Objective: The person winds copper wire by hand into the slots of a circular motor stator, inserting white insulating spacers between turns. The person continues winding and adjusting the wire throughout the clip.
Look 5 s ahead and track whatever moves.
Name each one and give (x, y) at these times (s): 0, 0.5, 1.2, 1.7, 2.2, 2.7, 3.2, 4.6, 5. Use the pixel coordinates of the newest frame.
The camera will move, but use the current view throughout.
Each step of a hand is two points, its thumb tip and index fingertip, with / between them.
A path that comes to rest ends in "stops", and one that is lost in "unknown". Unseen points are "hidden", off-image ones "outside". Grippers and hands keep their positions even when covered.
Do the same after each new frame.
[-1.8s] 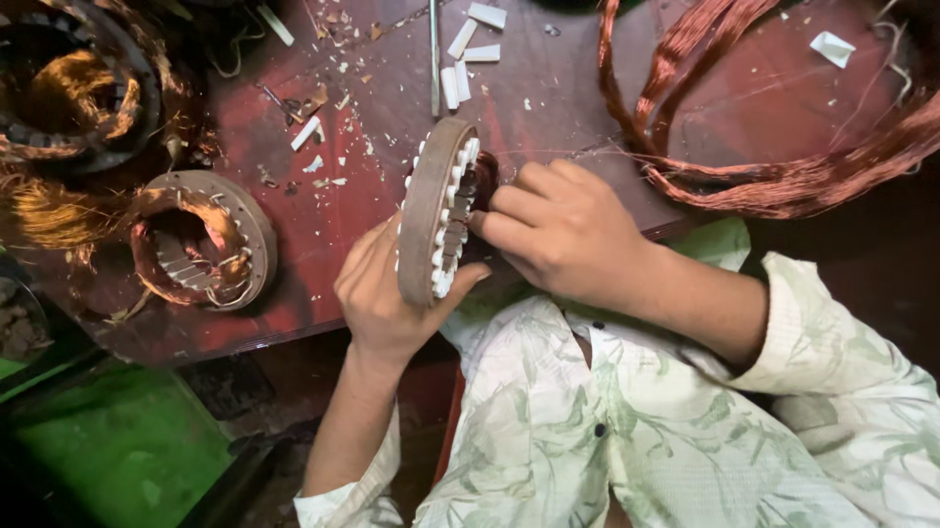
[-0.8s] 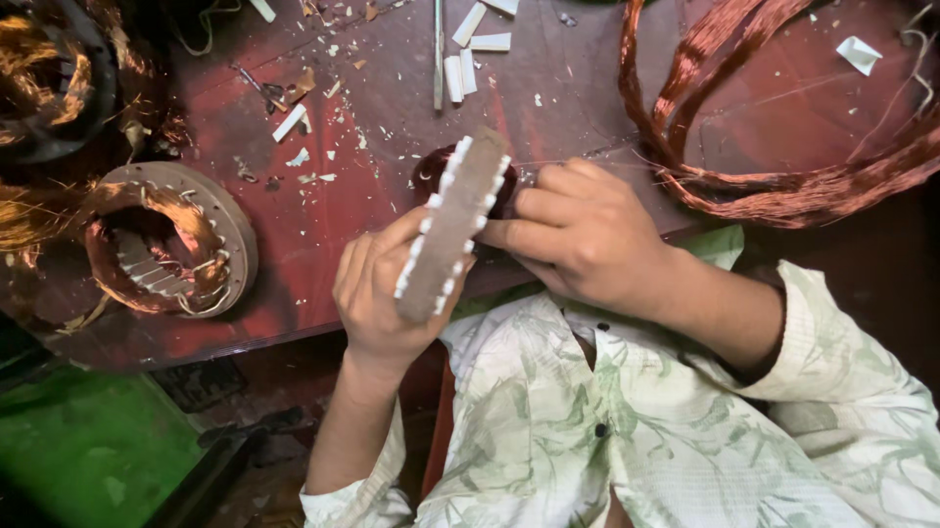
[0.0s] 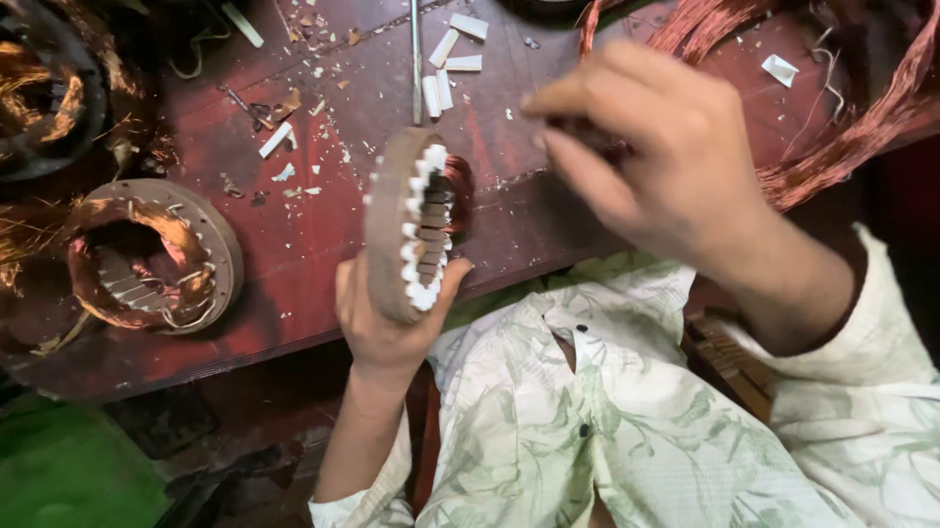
stator ring with white slot liners and copper coil: (410, 224) (434, 231) (432, 227) (433, 235) (433, 236) (441, 232) (448, 234) (439, 229) (437, 228)
white insulating spacer: (463, 63) hidden hidden hidden hidden (470, 238) hidden hidden hidden
white insulating spacer: (444, 47) hidden hidden (487, 83) (482, 98) stops
left hand: (464, 267)/(418, 247) (470, 264)/(421, 253) (468, 261)/(418, 252) (469, 259)/(419, 255) (470, 258)/(421, 259) (465, 251)/(422, 246) (458, 254)/(423, 244) (474, 289)/(417, 259) (463, 278)/(407, 254)
right hand: (553, 139)/(546, 113) (474, 73)/(447, 55) (495, 92)/(500, 76) (512, 87)/(499, 51) (524, 103)/(505, 82) (483, 245)/(486, 228) (478, 242)/(479, 224) (476, 242)/(473, 225) (471, 243)/(484, 223)

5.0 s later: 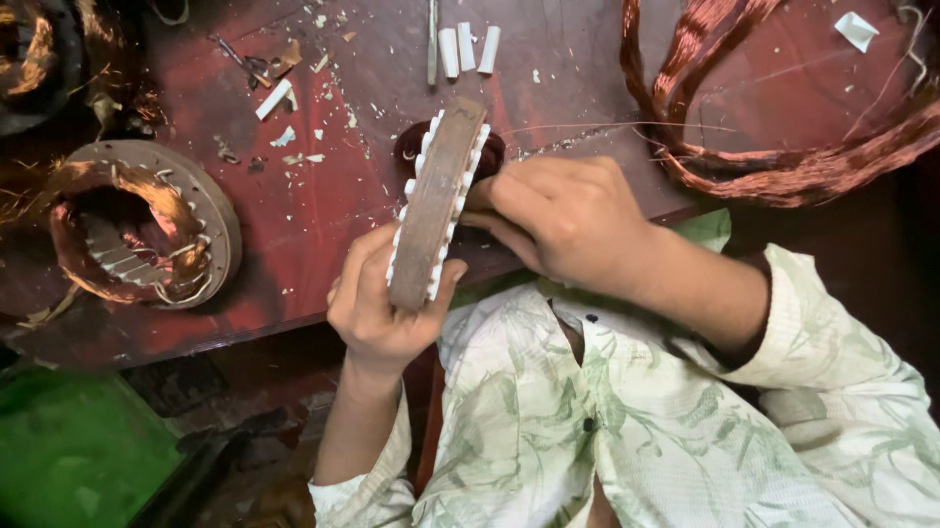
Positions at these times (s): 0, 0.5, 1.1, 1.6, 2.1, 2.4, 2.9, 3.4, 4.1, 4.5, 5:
stator ring with white slot liners and copper coil: (438, 202) (439, 203) (465, 170) (493, 163) (505, 167) (523, 269) (542, 285) (618, 325) (569, 311) (675, 213) (716, 156)
left hand: (465, 258)/(404, 230) (467, 262)/(412, 235) (521, 255)/(482, 229) (517, 206)/(481, 190) (528, 219)/(493, 188) (506, 201)/(480, 132) (553, 211)/(539, 140) (569, 226)/(556, 190) (531, 213)/(551, 144) (592, 231)/(537, 127) (600, 230)/(544, 109)
right hand: (475, 221)/(490, 200) (525, 246)/(473, 198) (514, 289)/(479, 174) (552, 173)/(533, 166) (568, 175)/(557, 169) (499, 426)/(531, 322) (503, 420)/(533, 337) outside/(671, 383) (584, 473)/(596, 363) (886, 334)/(772, 231) outside/(808, 191)

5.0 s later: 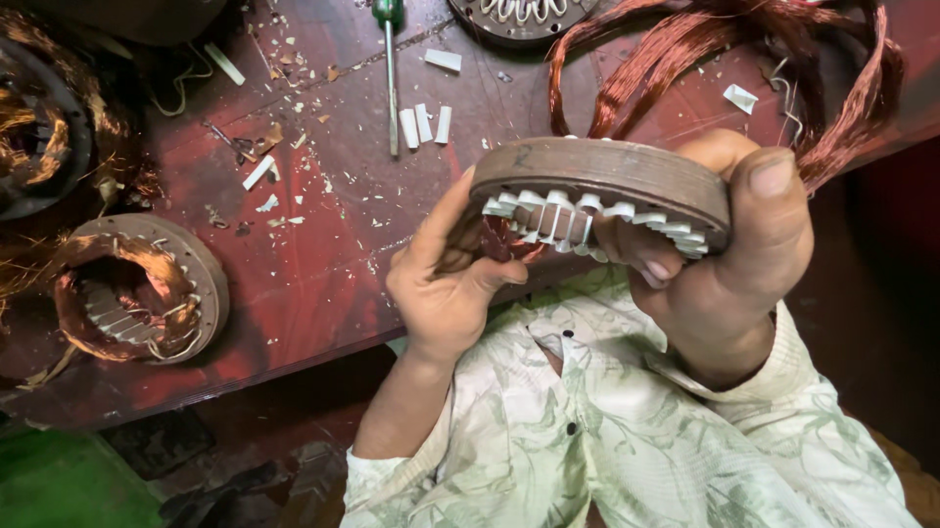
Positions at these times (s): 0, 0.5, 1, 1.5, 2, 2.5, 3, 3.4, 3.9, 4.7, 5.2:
stator ring with white slot liners and copper coil: (595, 195) (595, 213) (584, 238) (601, 240) (569, 293) (501, 310) (438, 242) (453, 259) (478, 248) (471, 223) (460, 221)
left hand: (523, 262)/(468, 169) (549, 255)/(469, 173) (500, 231)/(465, 170) (495, 286)/(469, 183) (512, 244)/(492, 174) (479, 243)/(469, 188) (309, 281)/(392, 141) (351, 336)/(405, 157) (427, 293)/(436, 144) (417, 302)/(406, 124) (383, 282)/(416, 127)
right hand: (798, 163)/(661, 216) (803, 212)/(651, 239) (761, 298)/(644, 257) (803, 303)/(669, 267) (656, 476)/(598, 333) (519, 465)/(517, 346) (450, 330)/(457, 261) (485, 212)/(466, 151) (498, 184)/(487, 148) (490, 124)/(480, 100) (490, 160)/(454, 123)

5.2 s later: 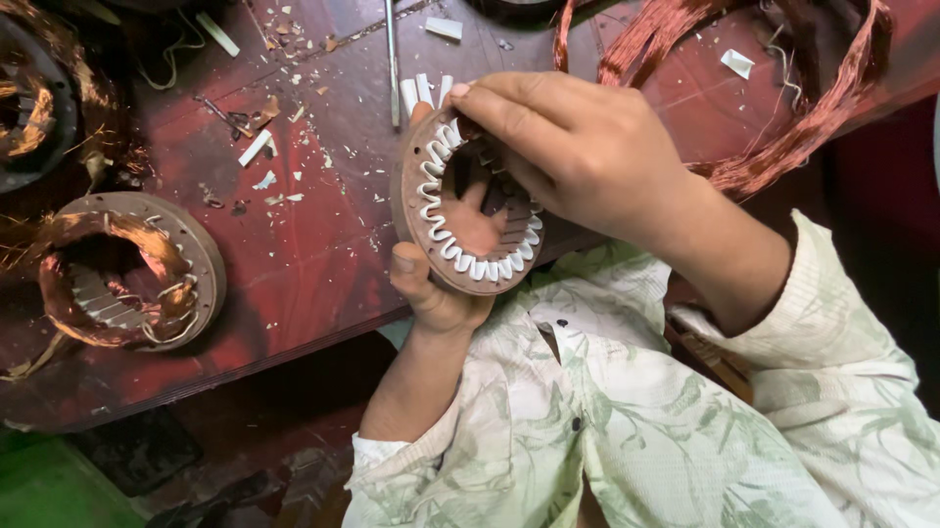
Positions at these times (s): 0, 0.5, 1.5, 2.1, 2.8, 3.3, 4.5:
stator ring with white slot liners and copper coil: (472, 201) (478, 209) (474, 209) (455, 205) (463, 236) (469, 236) (523, 278)
left hand: (398, 257)/(424, 113) (415, 273)/(423, 119) (395, 266)/(428, 122) (359, 256)/(409, 132) (368, 302)/(434, 167) (369, 268)/(436, 147) (508, 232)/(508, 175)
right hand: (501, 140)/(468, 99) (513, 135)/(521, 76) (518, 135)/(496, 91) (503, 132)/(498, 100) (520, 211)/(530, 169) (504, 287)/(522, 232) (561, 386)/(576, 324)

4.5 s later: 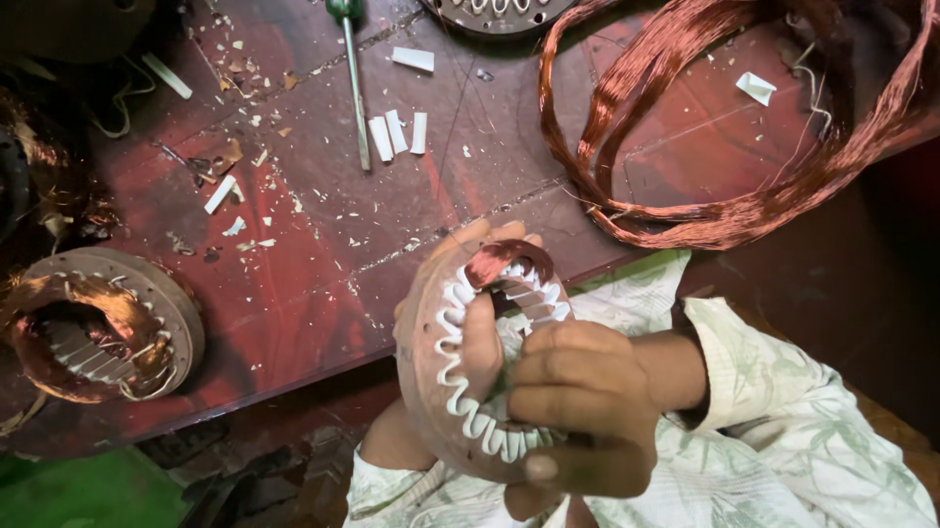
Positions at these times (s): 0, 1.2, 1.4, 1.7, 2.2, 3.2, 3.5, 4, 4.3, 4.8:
stator ring with white slot liners and copper coil: (492, 359) (466, 339) (439, 350) (444, 319) (414, 254) (378, 301) stops
left hand: (477, 304)/(478, 236) (484, 278)/(464, 225) (462, 316)/(426, 234) (458, 260)/(426, 204) (313, 284)/(268, 228) (335, 196)/(335, 175) (321, 188)/(362, 128) (325, 179)/(370, 143) (318, 190)/(363, 152) (315, 183)/(363, 135)
right hand: (522, 507)/(535, 452) (482, 487)/(479, 434) (444, 461)/(405, 449) (477, 433)/(400, 434) (441, 348)/(368, 336) (376, 184)/(363, 154) (362, 219)/(361, 204) (337, 174)/(360, 166) (337, 198)/(362, 190) (359, 255)/(339, 245)

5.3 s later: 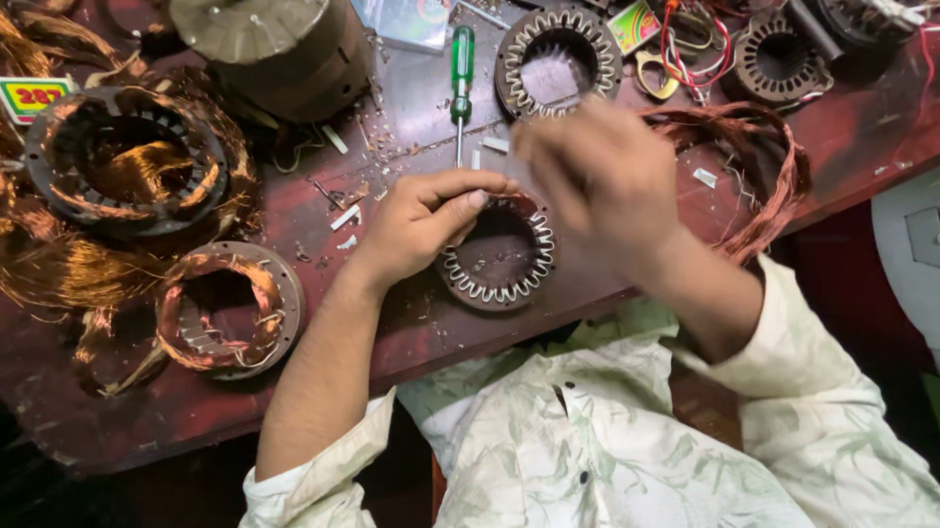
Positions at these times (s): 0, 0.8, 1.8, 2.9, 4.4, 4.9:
left hand: (481, 203)/(506, 189) (488, 202)/(508, 152) (485, 211)/(503, 184) (502, 205)/(512, 183) (488, 161)/(494, 137) (497, 148)/(495, 117)
right hand: (526, 167)/(531, 155) (524, 191)/(525, 177) (524, 183)/(519, 172) (528, 195)/(519, 168) (775, 152)/(780, 136) (714, 122)/(724, 86)

